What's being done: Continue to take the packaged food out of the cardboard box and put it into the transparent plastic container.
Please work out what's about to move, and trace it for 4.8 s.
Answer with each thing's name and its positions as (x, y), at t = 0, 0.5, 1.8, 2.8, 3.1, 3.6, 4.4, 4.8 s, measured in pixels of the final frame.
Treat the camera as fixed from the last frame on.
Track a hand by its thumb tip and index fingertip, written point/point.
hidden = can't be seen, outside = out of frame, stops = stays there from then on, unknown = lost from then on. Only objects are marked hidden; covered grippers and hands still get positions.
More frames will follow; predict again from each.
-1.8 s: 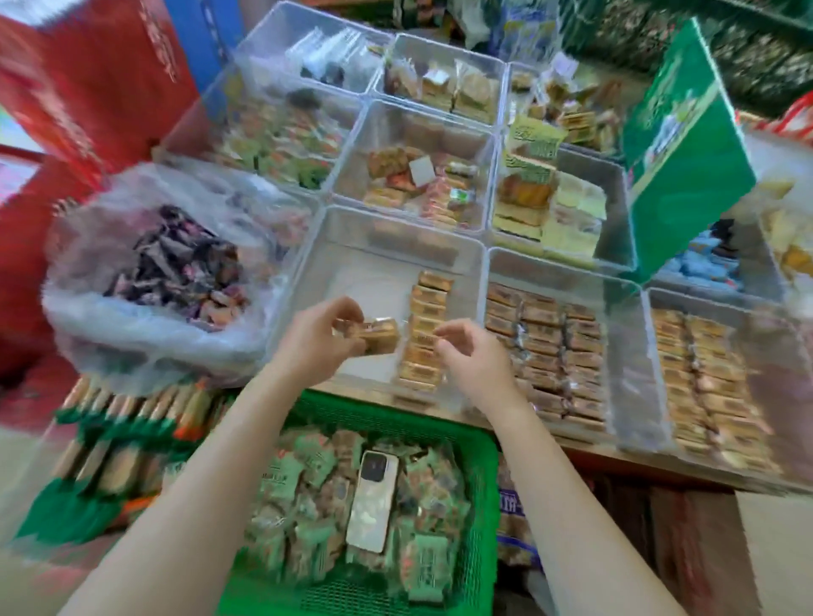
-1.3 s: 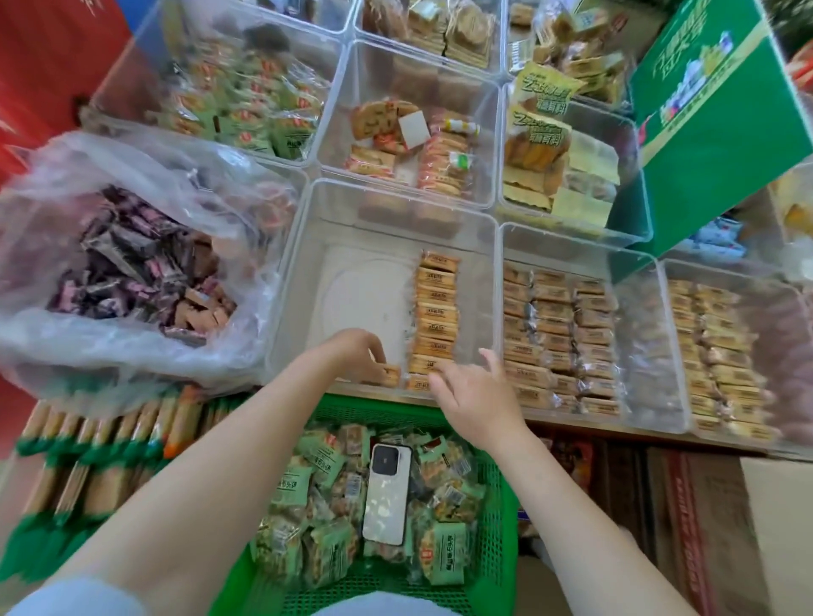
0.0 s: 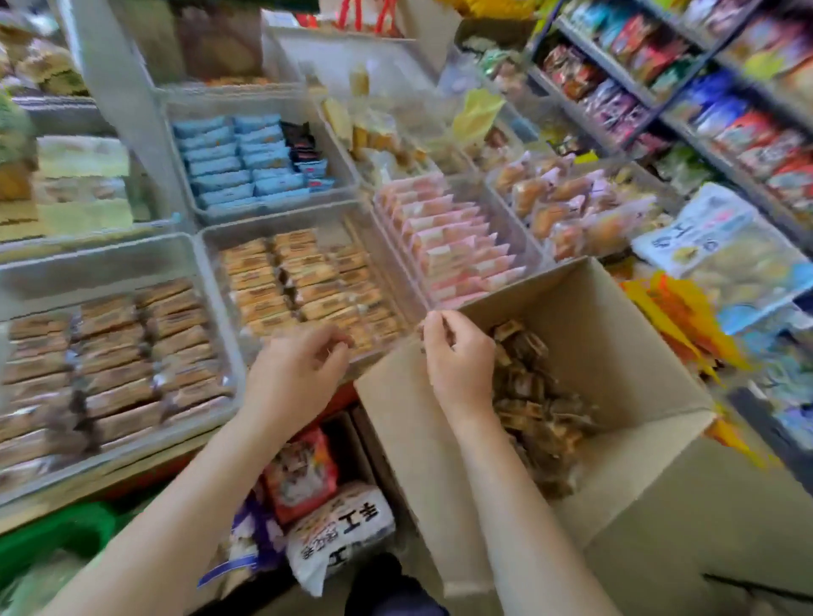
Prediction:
brown wrapped biscuit packet: hidden (532, 343) (331, 341) (1, 395) stops
brown wrapped biscuit packet: hidden hidden hidden hidden hidden hidden (406, 354) (91, 396)
left hand: (320, 345)/(329, 345) (490, 328)/(490, 273) (323, 326)/(349, 342) (10, 488)/outside (200, 392)/(172, 361) (444, 370)/(409, 329) (381, 335)/(374, 327) (69, 387)/(96, 402)
right hand: (417, 316)/(409, 345) (531, 352)/(548, 343) (355, 343)/(344, 336) (30, 395)/(29, 365) (321, 368)/(296, 373) (495, 415)/(495, 414) (418, 335)/(392, 339) (105, 414)/(74, 372)

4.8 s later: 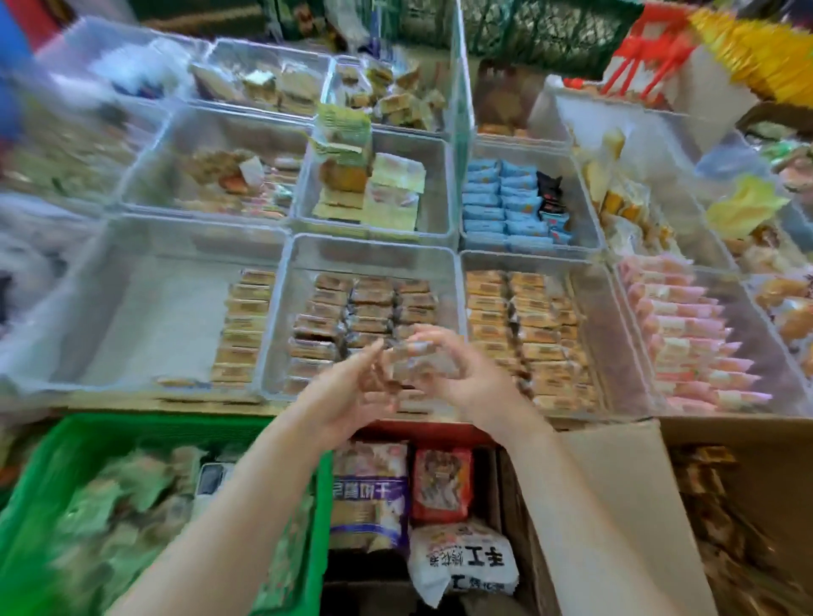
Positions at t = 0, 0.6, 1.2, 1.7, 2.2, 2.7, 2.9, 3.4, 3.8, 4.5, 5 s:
brown wrapped biscuit packet: (414, 363) (311, 309) (325, 313) (325, 313) (325, 313) (325, 313) (325, 313) hidden hidden hidden hidden
brown wrapped biscuit packet: hidden hidden hidden hidden (736, 524) (592, 418) (447, 370) (331, 280) (317, 299) hidden hidden
left hand: (393, 348)/(403, 366) (298, 362)/(296, 343) (482, 397)/(478, 379) (720, 481)/(727, 411) (771, 556)/(791, 481) (604, 383)/(616, 398) (402, 358)/(400, 354) (279, 365)/(262, 326) (282, 364)/(261, 324) (730, 484)/(738, 438) (722, 488)/(733, 426)
right hand: (420, 381)/(413, 342) (320, 313)/(317, 299) (582, 394)/(558, 384) outside/(747, 610) (765, 518)/(733, 512) (625, 420)/(599, 416) (475, 384)/(477, 373) (338, 292)/(341, 274) (333, 321)/(334, 295) (776, 511)/(756, 505) outside

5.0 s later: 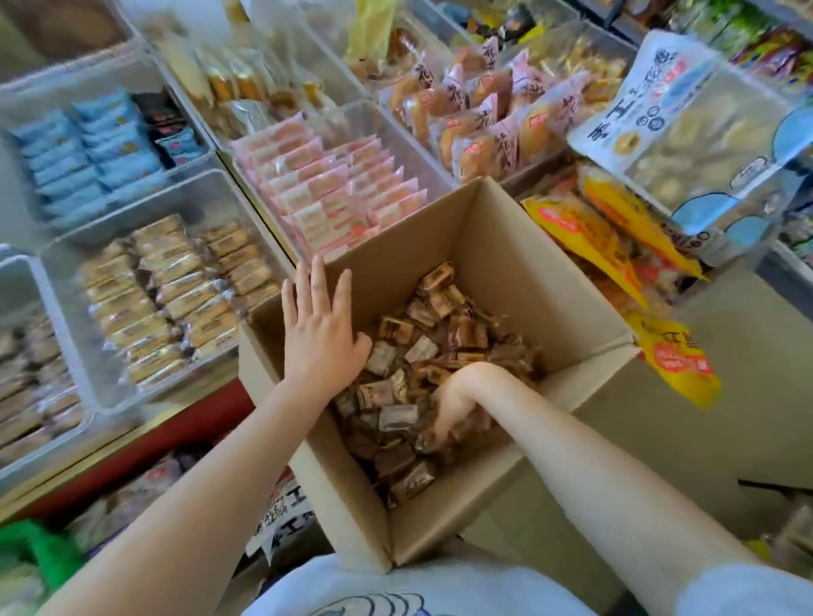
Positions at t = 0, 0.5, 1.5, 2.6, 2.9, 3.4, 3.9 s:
brown wrapped biscuit packet: (434, 436) (291, 338) outside hidden hidden hidden hidden
brown wrapped biscuit packet: hidden hidden hidden hidden hidden (390, 287) (28, 408)
left hand: (360, 330)/(341, 270) (275, 307)/(280, 305) outside (326, 322)/(298, 260) (346, 326)/(312, 260) (350, 280)/(336, 250) (43, 380)/(31, 358)
right hand: (441, 443)/(448, 431) (315, 293)/(284, 345) outside (457, 312)/(453, 316) (500, 346)/(500, 336) (409, 278)/(377, 296) (94, 371)/(104, 375)

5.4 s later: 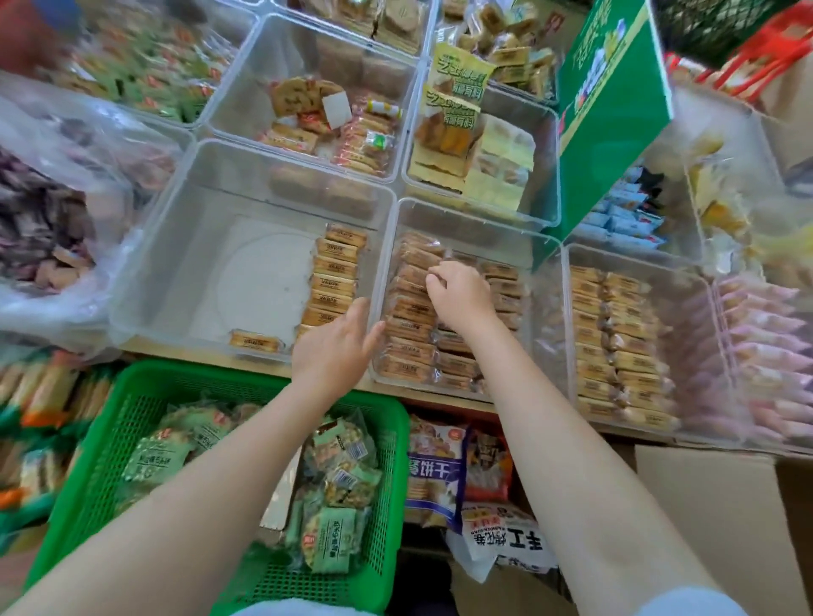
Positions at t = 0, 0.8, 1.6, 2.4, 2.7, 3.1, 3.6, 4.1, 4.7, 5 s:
brown wrapped biscuit packet: hidden hidden hidden (629, 386) (506, 267) (430, 225) (443, 232) (452, 238) (418, 233) (423, 232)
left hand: (381, 315)/(360, 289) outside (793, 500)/outside (572, 345)/(585, 363) (408, 321)/(389, 275) (411, 321)/(389, 275) (411, 322)/(391, 272) (437, 243)/(425, 226) (431, 276)/(427, 242) (430, 276)/(427, 252)
right hand: (432, 272)/(429, 273) outside (766, 523)/(759, 508) (643, 400)/(638, 377) (513, 271)/(516, 276) (448, 236)/(443, 219) (460, 245)/(452, 224) (475, 236)/(477, 225) (434, 243)/(430, 222) (451, 258)/(441, 244)

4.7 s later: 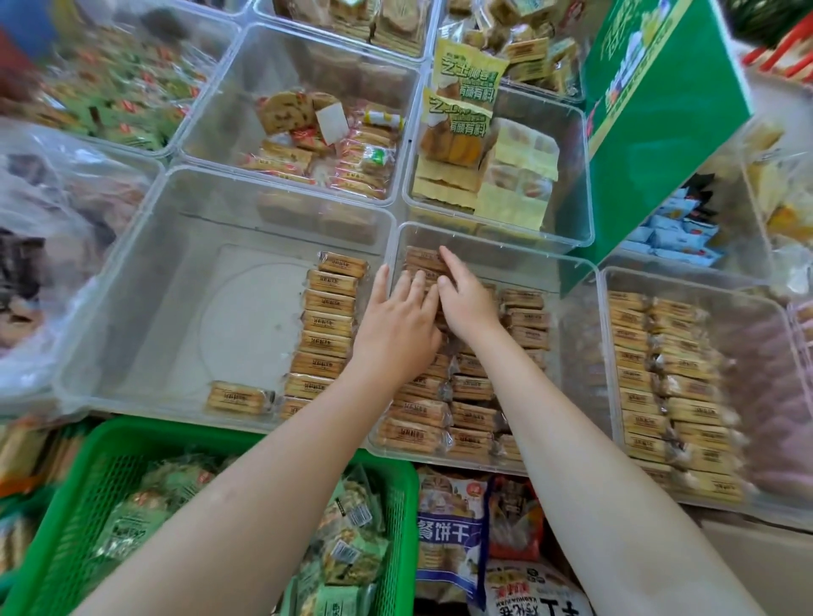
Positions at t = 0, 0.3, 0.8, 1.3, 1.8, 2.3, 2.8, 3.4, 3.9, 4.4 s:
brown wrapped biscuit packet: hidden hidden hidden hidden outside outside (726, 497) (480, 436) (503, 440) (503, 440)
left hand: (440, 315)/(435, 273) (439, 316)/(435, 285) outside outside outside outside (727, 490)/(730, 499) (469, 458)/(439, 409) (512, 456)/(482, 445) outside
right hand: (443, 273)/(439, 247) (464, 293)/(452, 275) outside outside outside outside (771, 529)/(733, 506) (495, 436)/(477, 421) (588, 456)/(563, 452) outside

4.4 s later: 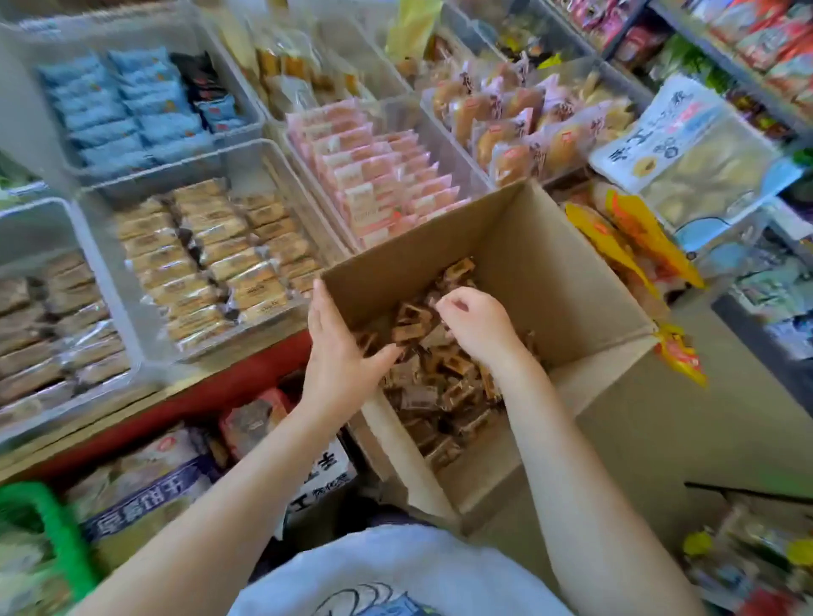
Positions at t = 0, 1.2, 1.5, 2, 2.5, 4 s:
brown wrapped biscuit packet: hidden (385, 363) (305, 312) (44, 384) outside (0, 398)
left hand: (387, 338)/(318, 274) (361, 344)/(317, 279) (276, 288)/(308, 296) (14, 397)/outside (2, 476)/outside (367, 340)/(322, 291)
right hand: (438, 297)/(428, 306) (370, 342)/(359, 344) (329, 320)/(319, 285) (79, 379)/(79, 354) outside (436, 370)/(439, 372)

